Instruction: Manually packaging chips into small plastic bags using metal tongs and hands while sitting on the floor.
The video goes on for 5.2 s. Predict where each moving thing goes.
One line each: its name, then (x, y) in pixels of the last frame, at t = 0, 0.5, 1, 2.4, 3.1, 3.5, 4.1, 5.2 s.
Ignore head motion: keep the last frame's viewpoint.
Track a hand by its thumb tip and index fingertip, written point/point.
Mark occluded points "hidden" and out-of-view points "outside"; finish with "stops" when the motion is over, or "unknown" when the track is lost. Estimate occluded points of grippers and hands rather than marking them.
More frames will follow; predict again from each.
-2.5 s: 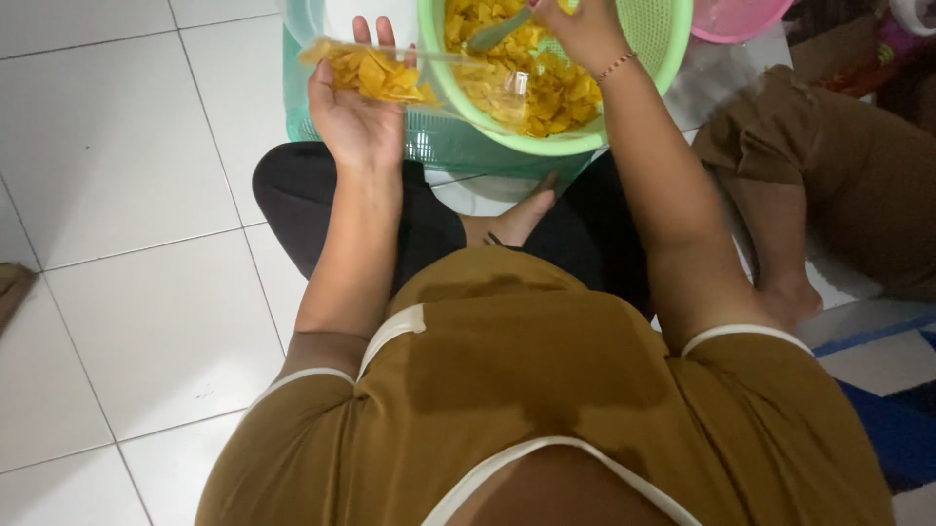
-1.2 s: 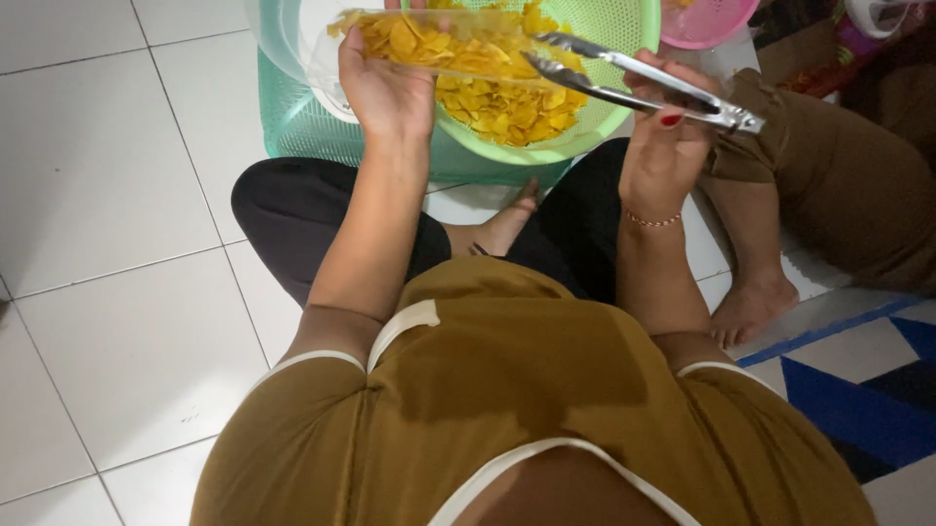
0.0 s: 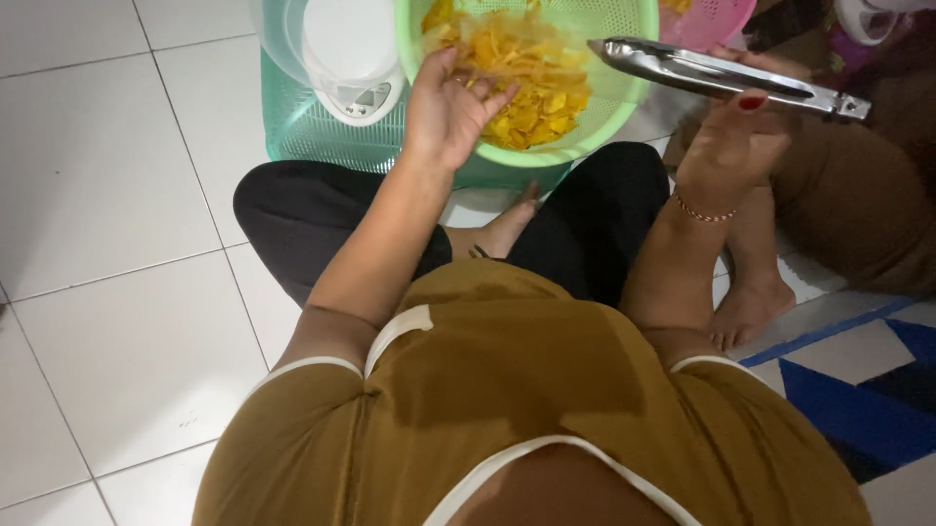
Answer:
metal tongs: (731, 79) (641, 105) (655, 78) (574, 56) (569, 60) (452, 127) (466, 133) (598, 48)
clear plastic bag of chips: (497, 53) (428, 56) (356, 69) (355, 77) stops
left hand: (448, 56)/(466, 45) (355, 17)/(395, 13) (315, 53)/(288, 12) (382, 169)/(332, 124) (379, 154)/(343, 128) (355, 149)/(362, 151) (349, 148)/(363, 157) (353, 155)/(363, 171)
right hand: (743, 97)/(751, 63) (653, 131)/(656, 78) (656, 86)/(676, 50) (568, 64)/(577, 36) (582, 72)/(577, 35) (464, 129)/(454, 96) (453, 160)/(466, 99) (597, 52)/(601, 30)

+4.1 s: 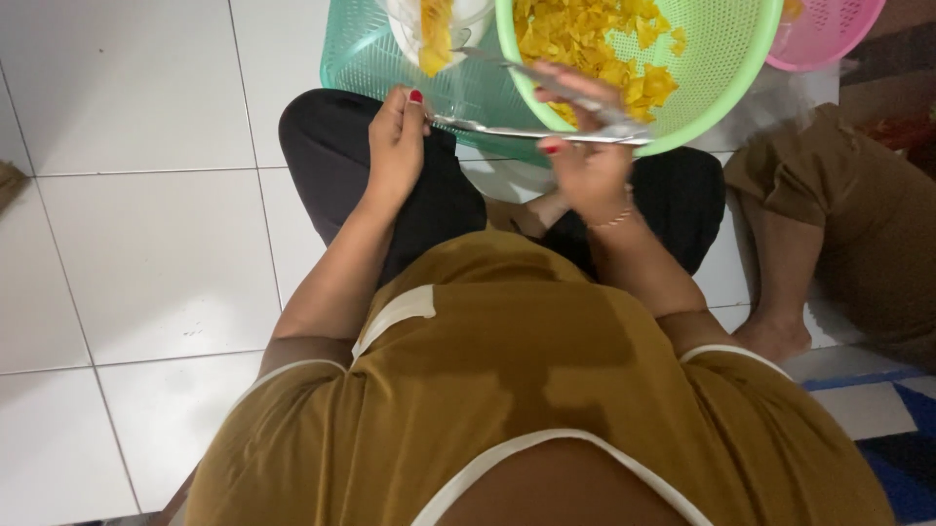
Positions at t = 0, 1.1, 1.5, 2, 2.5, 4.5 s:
metal tongs: (556, 108) (703, 40) (721, 46) (666, 41) (586, 111) hidden
left hand: (415, 102)/(427, 115) (417, 110)/(424, 130) (423, 113)/(423, 126) (423, 116)/(425, 123) (423, 118)/(432, 116) (463, 87)/(473, 100)
right hand: (535, 135)/(565, 72) (700, 44)/(711, 20) (719, 43)/(713, 29) (695, 23)/(698, 20) (601, 113)/(603, 89) unknown

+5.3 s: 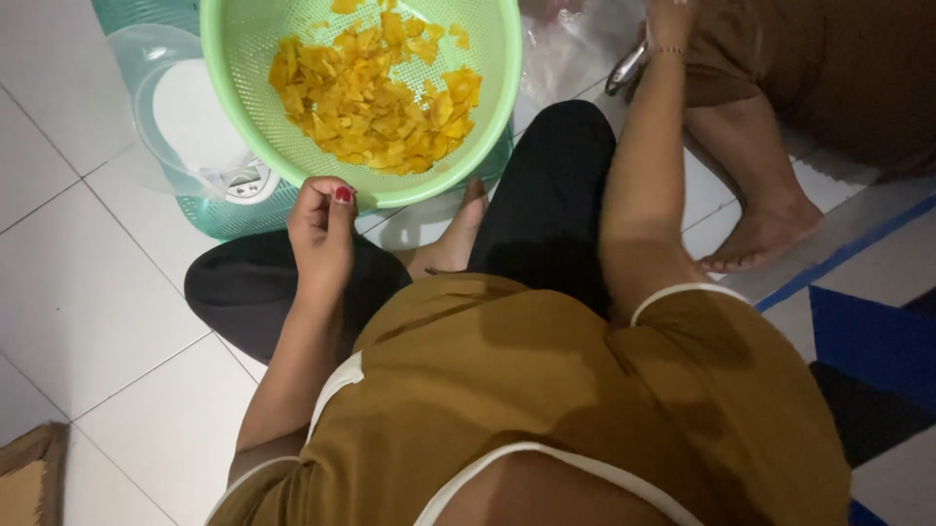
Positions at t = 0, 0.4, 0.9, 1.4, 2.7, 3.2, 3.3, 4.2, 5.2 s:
metal tongs: (629, 67) (631, 49) (635, 24) (616, 44) (622, 43) (621, 68) (625, 77) (629, 98) (419, 151)
empty clear plastic bag: hidden hidden hidden hidden (564, 49) (569, 104) (582, 88) (588, 96) (282, 177)
left hand: (342, 188)/(353, 195) (342, 197)/(348, 199) (347, 195)/(351, 196) (339, 201)/(344, 201) (442, 160)/(446, 157) (582, 97)/(589, 9) (595, 67)/(579, 33) (540, 90)/(564, 35) (365, 191)/(365, 167)
right hand: outside outside (620, 0)/outside (624, 4)/outside (610, 3)/(607, 29) (603, 33)/(602, 38) (604, 32)/(601, 33) (633, 29)/(644, 7) (382, 182)/(379, 173)

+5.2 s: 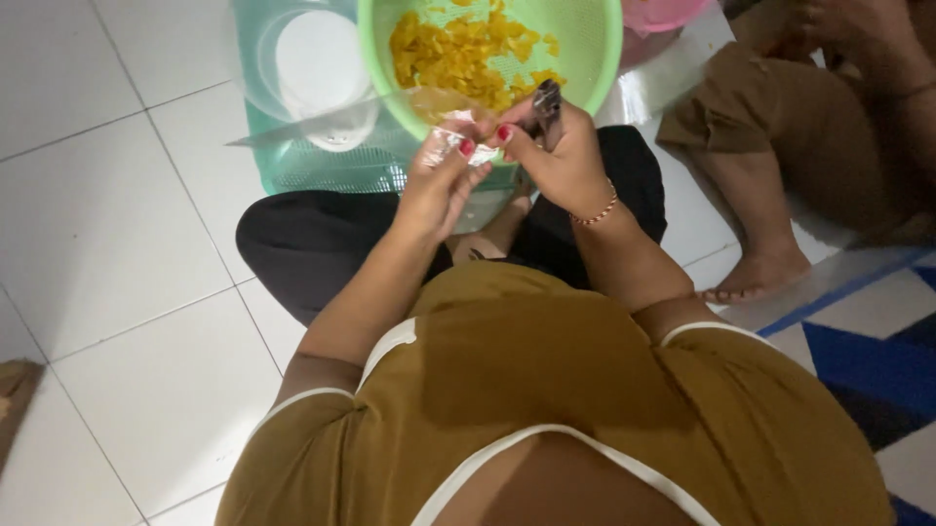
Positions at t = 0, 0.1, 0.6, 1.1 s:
metal tongs: (546, 114) (541, 123) (522, 142) (513, 147)
empty clear plastic bag: (373, 123) (354, 146) (368, 192) (373, 197)
left hand: (469, 147)/(469, 126) (465, 146)/(468, 148) (488, 155)/(472, 131) (457, 145)/(455, 136)
right hand: (499, 137)/(500, 127) (501, 150)/(504, 138) (490, 161)/(488, 155) (481, 164)/(473, 156)

